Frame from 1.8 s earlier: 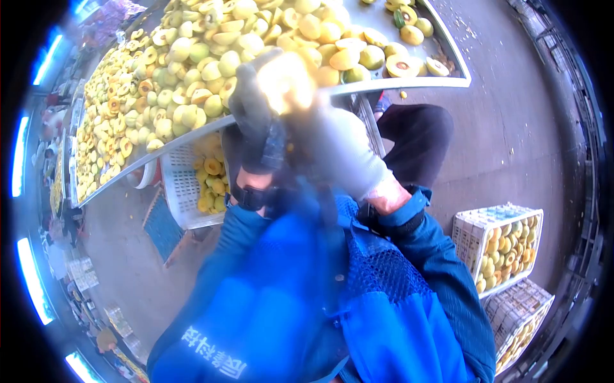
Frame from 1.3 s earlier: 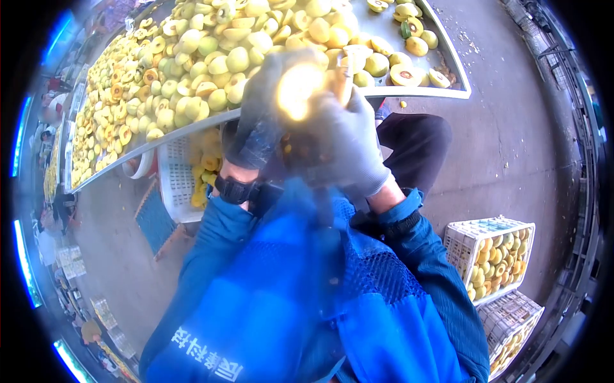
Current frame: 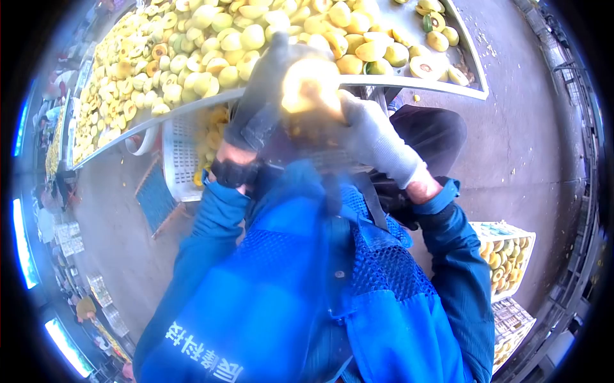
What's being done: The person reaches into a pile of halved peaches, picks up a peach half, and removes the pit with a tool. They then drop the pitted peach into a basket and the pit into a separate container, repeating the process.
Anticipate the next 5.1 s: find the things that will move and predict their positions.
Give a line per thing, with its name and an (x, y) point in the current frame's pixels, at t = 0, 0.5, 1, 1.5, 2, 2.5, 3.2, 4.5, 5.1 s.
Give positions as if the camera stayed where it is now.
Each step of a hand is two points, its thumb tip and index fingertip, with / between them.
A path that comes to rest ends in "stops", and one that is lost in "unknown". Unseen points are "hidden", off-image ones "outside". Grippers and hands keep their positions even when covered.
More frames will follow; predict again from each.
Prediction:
wooden-handled pitting tool: (328, 105) (327, 107) (318, 109) (335, 134) (270, 117) (278, 112) (326, 141) (321, 130) (286, 56)
yellow peach half: (310, 86) (323, 78) (315, 75) (242, 88) (248, 102) (263, 104) hidden hidden hidden
left hand: (304, 61)/(316, 62) (310, 62)/(324, 58) (316, 64)/(323, 60) (199, 87)/(233, 65) (222, 89)/(234, 77) (244, 86)/(249, 82) (214, 73)/(212, 59) (204, 19)/(185, 10) (232, 45)/(232, 34)
right hand: (319, 142)/(321, 120) (316, 115)/(313, 113) (308, 138)/(304, 133) (333, 141)/(337, 132) (272, 141)/(278, 132) (311, 139)/(308, 116) (328, 148)/(336, 140) (320, 141)/(319, 137) (290, 85)/(281, 67)

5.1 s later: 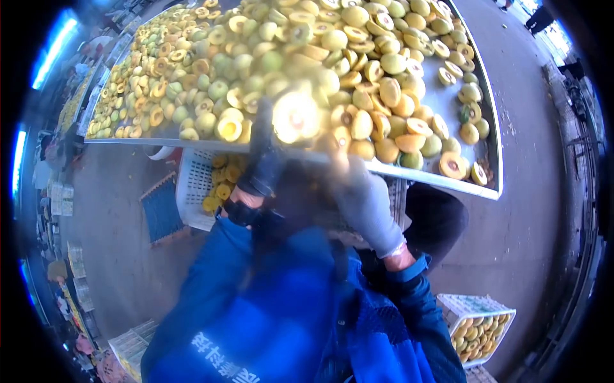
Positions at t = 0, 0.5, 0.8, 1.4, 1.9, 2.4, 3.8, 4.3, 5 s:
wooden-handled pitting tool: (340, 146) (359, 173) (357, 171) (401, 178) (360, 201) (361, 223) (362, 210) (357, 210) (406, 178)
yellow peach half: (296, 117) (347, 156) (353, 158) (379, 179) (349, 195) (350, 216) (241, 167) hidden hidden
left hand: (287, 113)/(287, 95) (338, 170)/(329, 129) (343, 170)/(334, 127) (369, 205)/(363, 144) (343, 202)/(333, 150) (342, 208)/(367, 185) (227, 157)/(226, 146) (377, 139)/(373, 110) (379, 186)/(376, 148)
right hand: (336, 178)/(333, 158) (352, 199)/(359, 195) (343, 197)/(352, 189) (378, 191)/(372, 182) (362, 218)/(368, 217) (364, 248)/(367, 234) (359, 214)/(365, 211) (358, 218)/(359, 212) (389, 194)/(380, 184)

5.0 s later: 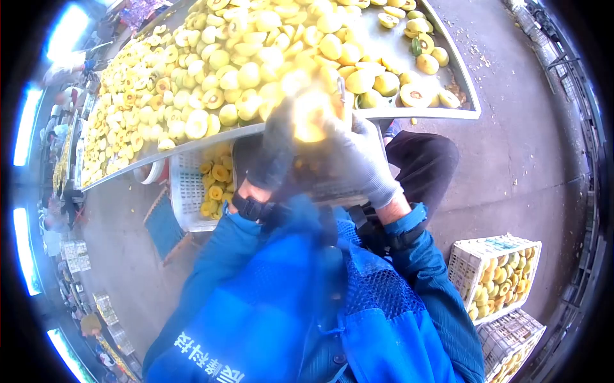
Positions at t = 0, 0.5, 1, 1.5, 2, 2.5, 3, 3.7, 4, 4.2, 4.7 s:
wooden-handled pitting tool: (342, 103) (315, 131) (319, 142) (305, 160) (336, 155) (330, 99) (307, 131) (324, 152) (317, 163) (316, 166) (305, 163)
yellow peach half: (312, 116) (296, 117) (312, 122) (302, 120) hidden hidden hidden hidden hidden hidden hidden
yellow peach half: hidden hidden hidden hidden hidden (293, 101) (289, 119) (310, 139) (307, 143) (306, 143) (289, 132)
left hand: (314, 118)/(304, 87) (297, 130)/(278, 102) (302, 115)/(318, 107) (292, 118)/(299, 99) (230, 115)/(224, 104) (295, 105)/(294, 80) (295, 123)/(289, 97) (301, 108)/(319, 120) (304, 128)/(312, 110) (309, 129)/(321, 118) (264, 116)/(286, 109)
right hand: (325, 121)/(321, 119) (314, 150)/(325, 147) (316, 172)/(319, 166) (313, 181)/(304, 199) (334, 163)/(340, 161) (320, 115)/(325, 105) (306, 147)/(317, 143) (324, 178)/(319, 174) (307, 186)/(307, 189) (308, 189)/(305, 186) (316, 184)/(304, 195)

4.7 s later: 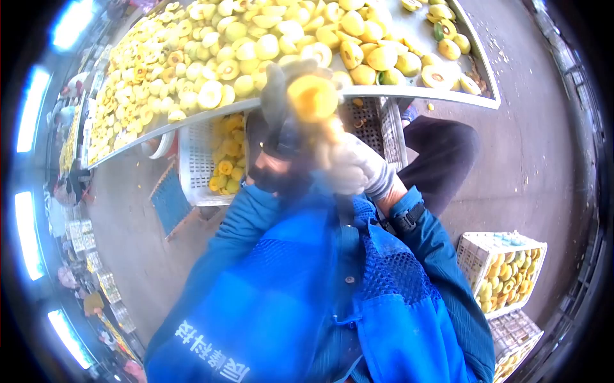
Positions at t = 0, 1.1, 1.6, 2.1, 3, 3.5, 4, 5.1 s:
wooden-handled pitting tool: (329, 130) (376, 74) (317, 103) (323, 114) (337, 126) (337, 116) (336, 103) (345, 104)
yellow peach half: hidden (323, 56) (282, 96) (305, 103) (326, 95) (327, 89) (336, 76) (362, 81)
left hand: (287, 79)/(310, 75) (325, 55)/(318, 45) (274, 73)/(274, 57) (303, 91)/(292, 64) (321, 72)/(338, 75) (308, 77)/(325, 69) (314, 52)/(333, 50) (344, 47)/(357, 51)
right hand: (339, 153)/(325, 164) (364, 81)/(373, 67) (315, 125)/(319, 108) (327, 141)/(319, 118) (329, 147)/(322, 134) (333, 145)/(331, 129) (340, 134)/(342, 129) (347, 136)/(350, 131)

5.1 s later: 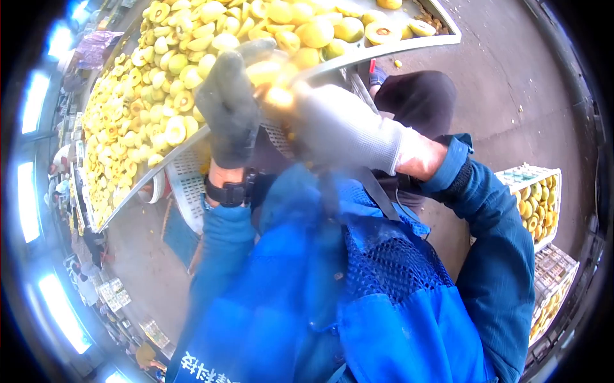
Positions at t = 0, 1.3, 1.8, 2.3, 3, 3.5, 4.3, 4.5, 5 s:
wooden-handled pitting tool: (280, 98) (279, 98) (284, 102) (300, 105) (293, 124) (317, 109) (319, 110) (304, 47) (278, 84)
yellow peach half: hidden (242, 90) (245, 92) (269, 96) (269, 105) (207, 141) hidden hidden hidden
yellow peach half: hidden hidden hidden hidden hidden hidden (256, 40) (258, 59) (239, 78)
left hand: (227, 55)/(260, 45) (225, 103)/(246, 81) (197, 93)/(247, 56) (262, 84)/(269, 65) (228, 67)/(278, 74) (193, 138)/(193, 128) (252, 37)/(248, 32) (247, 57)/(249, 47) (213, 79)/(235, 61)
right hand: (293, 129)/(296, 122) (275, 119)/(272, 96) (292, 134)/(287, 116) (304, 141)/(292, 136) (290, 133)/(291, 142) (322, 126)/(323, 117) (320, 121)/(315, 108) (291, 67)/(294, 58) (285, 109)/(264, 88)

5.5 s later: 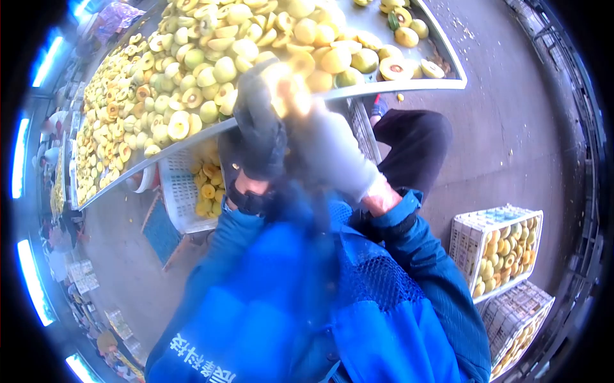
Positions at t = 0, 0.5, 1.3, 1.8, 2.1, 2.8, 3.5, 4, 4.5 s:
wooden-handled pitting tool: (300, 101) (311, 115) (294, 121) (284, 122) (275, 122) (309, 144) (309, 78) (292, 108) (293, 109)
yellow peach half: (283, 88) (296, 86) (274, 93) (270, 136) (256, 151) hidden hidden hidden hidden
yellow peach half: hidden hidden hidden hidden hidden hidden (283, 77) (274, 91) (285, 97)
left hand: (261, 82)/(276, 70) (263, 71)/(288, 66) (245, 89)/(274, 77) (268, 146)/(266, 115) (264, 163)/(252, 125) (216, 119)/(205, 103) (282, 81)/(271, 59) (268, 93)/(259, 71) (260, 85)/(276, 75)
right hand: (294, 126)/(301, 115) (298, 151)/(300, 146) (301, 134)/(307, 126) (291, 121)/(289, 145) (280, 130)/(280, 147) (309, 158)/(306, 144) (294, 92)/(288, 90) (291, 132)/(301, 124) (284, 132)/(298, 126)

